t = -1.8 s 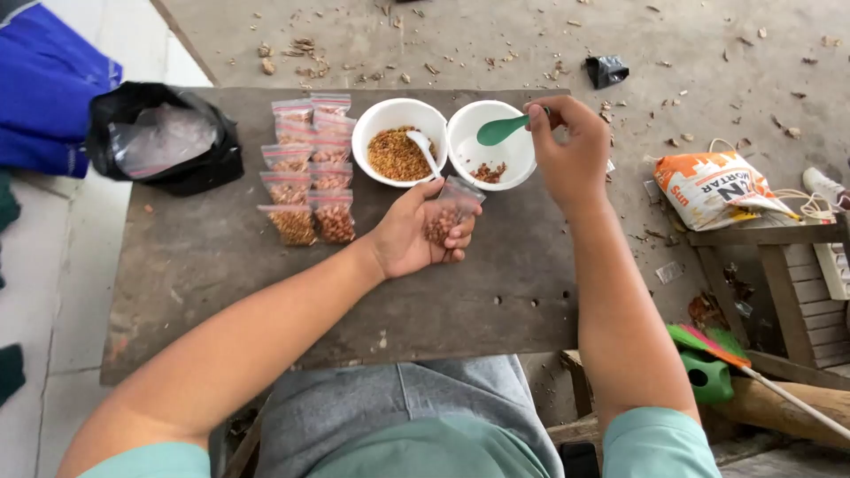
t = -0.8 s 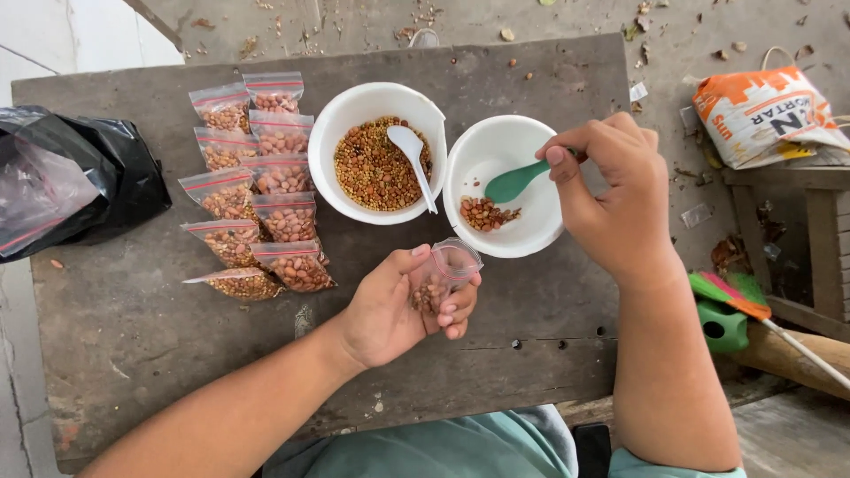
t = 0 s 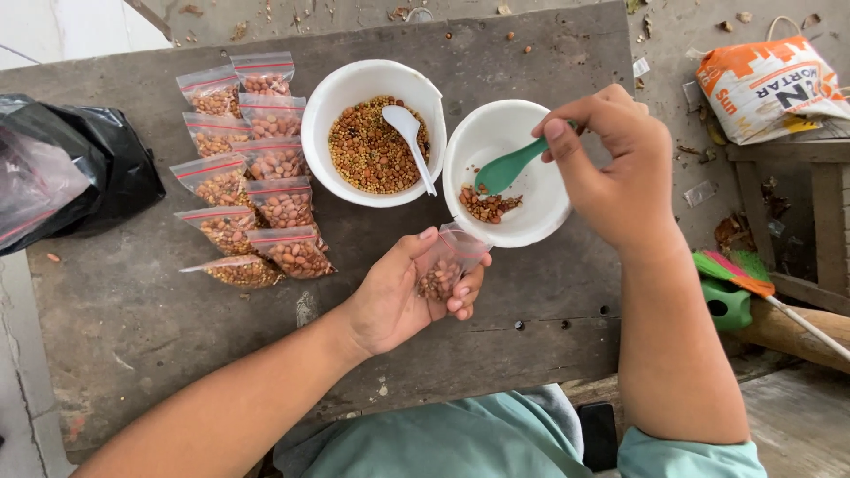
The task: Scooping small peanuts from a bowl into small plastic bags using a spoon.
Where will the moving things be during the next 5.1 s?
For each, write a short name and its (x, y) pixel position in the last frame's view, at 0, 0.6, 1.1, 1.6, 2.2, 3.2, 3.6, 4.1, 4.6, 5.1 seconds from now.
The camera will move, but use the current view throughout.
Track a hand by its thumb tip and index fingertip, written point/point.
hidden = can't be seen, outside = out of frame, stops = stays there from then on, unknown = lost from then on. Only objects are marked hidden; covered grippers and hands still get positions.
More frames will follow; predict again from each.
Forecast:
green plastic spoon: (515, 163) (530, 177) (508, 226) (517, 205) (509, 150) (523, 160) (475, 221) (512, 172) (496, 180) (525, 163)
small open zip bag of peanuts: (446, 266) (444, 283) (448, 279) (449, 272) (448, 265) (453, 261) (448, 271) stops
left hand: (436, 230)/(488, 265) (437, 237)/(490, 285) (433, 232)/(488, 267) (431, 227)/(489, 263) (432, 223)/(488, 254) (444, 220)/(496, 257) (443, 226)/(495, 258) (440, 229)/(489, 258) (436, 227)/(484, 255) (438, 228)/(490, 260)
right hand: (547, 123)/(542, 139) (583, 125)/(562, 143) (555, 173)/(537, 184) (614, 175)/(574, 167) (540, 103)/(530, 127) (587, 91)/(561, 122) (498, 193)/(500, 186) (571, 132)/(557, 119) (507, 141)/(507, 149) (573, 106)/(558, 118)

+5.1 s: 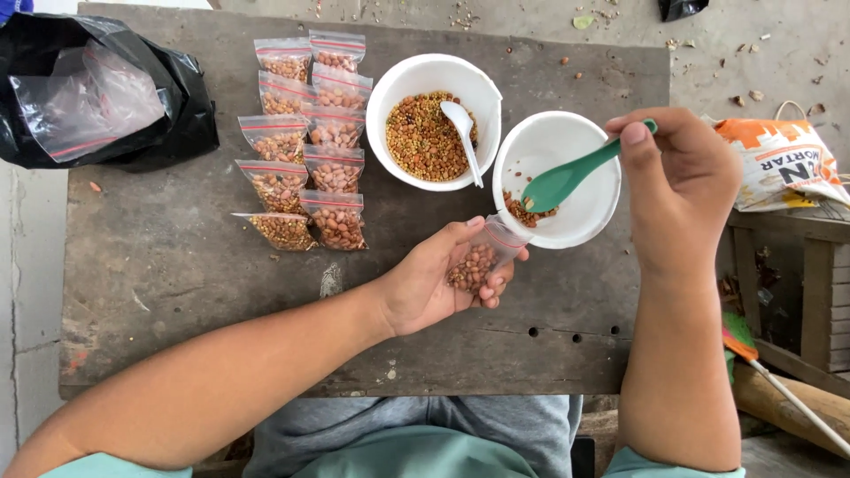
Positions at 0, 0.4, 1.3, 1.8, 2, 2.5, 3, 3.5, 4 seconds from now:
green plastic spoon: (576, 170) (524, 212) (527, 253) (573, 192) (603, 156) (559, 168) (561, 172) (535, 195) (562, 168)
left hand: (482, 220)/(524, 258) (484, 221)/(523, 258) (482, 227)/(513, 272) (481, 221)/(528, 258) (490, 223)/(528, 264) (480, 210)/(520, 250) (478, 209)/(523, 250) (482, 216)/(525, 257) (486, 228)/(525, 272)
right hand: (634, 122)/(613, 133) (566, 182)/(555, 186) (555, 224)/(546, 210) (662, 159)/(626, 151) (681, 118)/(647, 119) (591, 124)/(584, 133) (605, 119)/(592, 127) (601, 158)/(579, 157) (621, 131)/(617, 122)

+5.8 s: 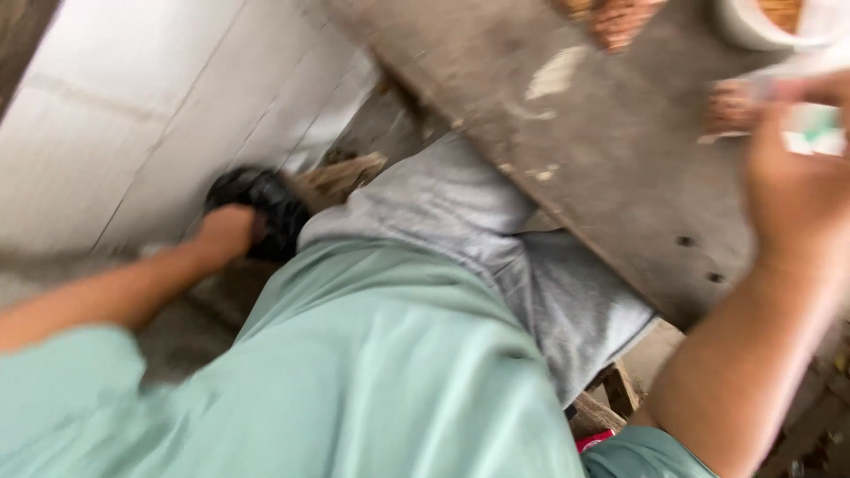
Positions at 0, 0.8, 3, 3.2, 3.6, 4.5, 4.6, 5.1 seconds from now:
green plastic spoon: (815, 130) (815, 130) (815, 130) (815, 130) (815, 130) outside outside outside
small open zip bag of peanuts: (736, 106) (781, 98) outside outside outside (789, 141) (794, 140) (802, 134)
left hand: (258, 226)/(251, 234) (233, 225)/(257, 221) unknown
right hand: (789, 86)/(788, 103) (806, 83)/(808, 118) outside outside outside outside outside outside

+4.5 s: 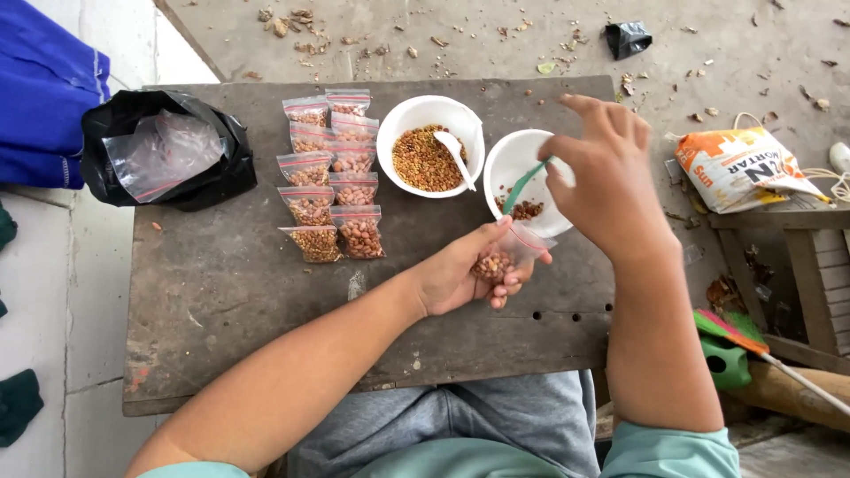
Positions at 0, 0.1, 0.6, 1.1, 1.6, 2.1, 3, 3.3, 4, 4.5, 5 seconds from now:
green plastic spoon: (523, 183) (523, 181) (533, 173) (551, 175) (543, 172) (558, 173) (531, 146) (526, 172) (562, 155) (538, 184) (542, 164)
small open zip bag of peanuts: (505, 256) (506, 257) (506, 251) (509, 248) (505, 247) (496, 235) (490, 229) (491, 227) (496, 232) (492, 236) (490, 228)
left hand: (503, 212)/(537, 265) (505, 213)/(539, 266) (508, 217)/(546, 262) (511, 218)/(546, 260) (503, 208)/(546, 259) (493, 199)/(537, 240) (484, 194)/(529, 233) (482, 193)/(529, 230) (488, 196)/(534, 238) (489, 198)/(536, 230) (484, 193)/(530, 230)
right hand: (554, 172)/(546, 164) (558, 176)/(556, 170) (560, 160)/(548, 158) (564, 156)/(562, 166) (575, 136)/(561, 146) (607, 131)/(588, 143) (562, 139)/(552, 140) (546, 166)/(539, 168) (605, 122)/(588, 131) (591, 154)/(570, 157) (597, 143)/(579, 142)

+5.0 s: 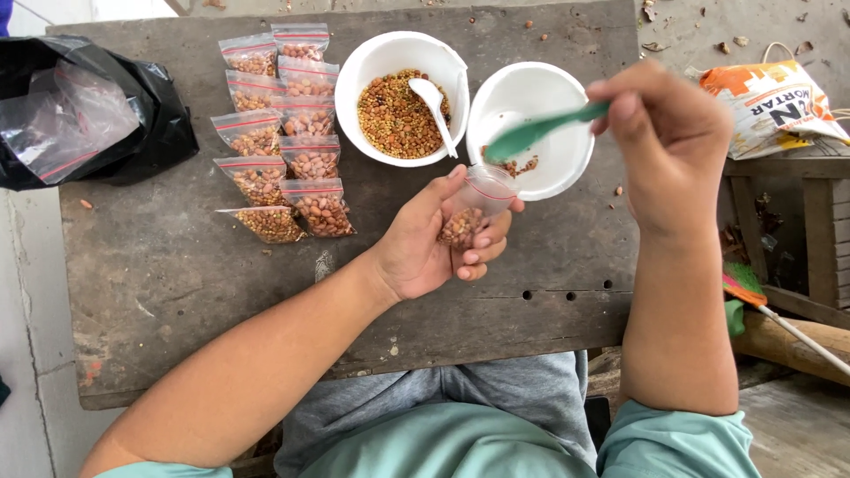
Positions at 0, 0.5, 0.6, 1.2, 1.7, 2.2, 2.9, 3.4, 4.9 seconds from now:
green plastic spoon: (537, 131) (525, 127) (524, 149) (568, 135) (533, 139) (529, 134) (541, 138) (510, 161) (547, 99)
left hand: (464, 168)/(520, 211) (461, 170)/(518, 214) (461, 172)/(519, 214) (460, 167)/(515, 202) (459, 164)/(510, 199) (461, 165)/(509, 199) (461, 165)/(522, 205) (462, 169)/(519, 197) (494, 197)/(501, 199)
right hand: (610, 104)/(587, 100) (547, 123)/(541, 128) (544, 135)/(540, 142) (562, 126)/(562, 144) (558, 115)/(553, 126) (569, 101)/(553, 111) (601, 91)/(581, 100) (567, 141)/(544, 135) (584, 90)/(572, 88)

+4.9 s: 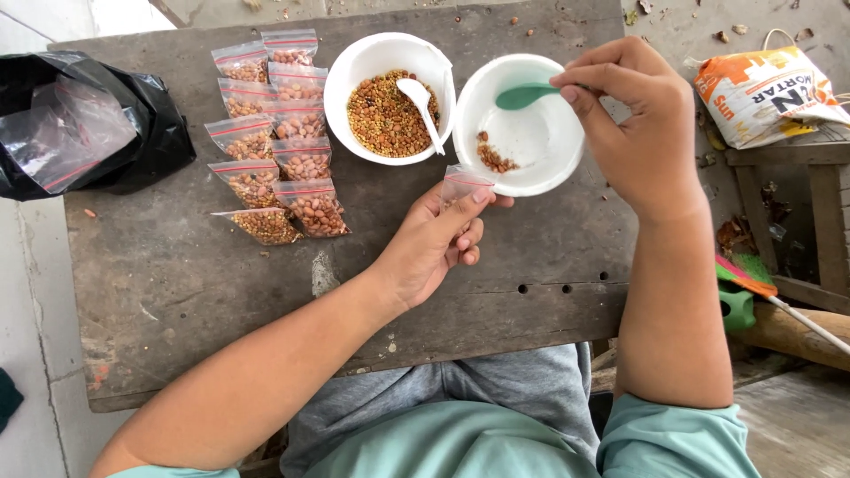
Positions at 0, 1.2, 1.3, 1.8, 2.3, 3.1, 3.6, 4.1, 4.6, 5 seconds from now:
green plastic spoon: (531, 93) (516, 140) (520, 146) (544, 141) (560, 102) (511, 158) (512, 149) (541, 93) (510, 129) (526, 132)
white bowl with a few peanuts: (518, 125) (518, 124) (521, 124) (525, 118) stops
left hand: (484, 192)/(491, 194) (491, 199)/(511, 187) (491, 198)/(510, 185) (490, 199)/(509, 184) (455, 164)/(517, 191) (454, 160)/(515, 191) (455, 164)/(516, 192) (450, 161)/(518, 197) (447, 157)/(511, 168) (461, 173)/(509, 179)
right hand: (568, 83)/(555, 81) (561, 144)/(532, 152) (564, 149)/(537, 154) (591, 125)/(566, 126) (619, 86)/(586, 85) (550, 133)/(541, 127) (558, 136)/(543, 125) (588, 77)/(576, 71) (537, 135)/(523, 129) (549, 128)/(539, 121)

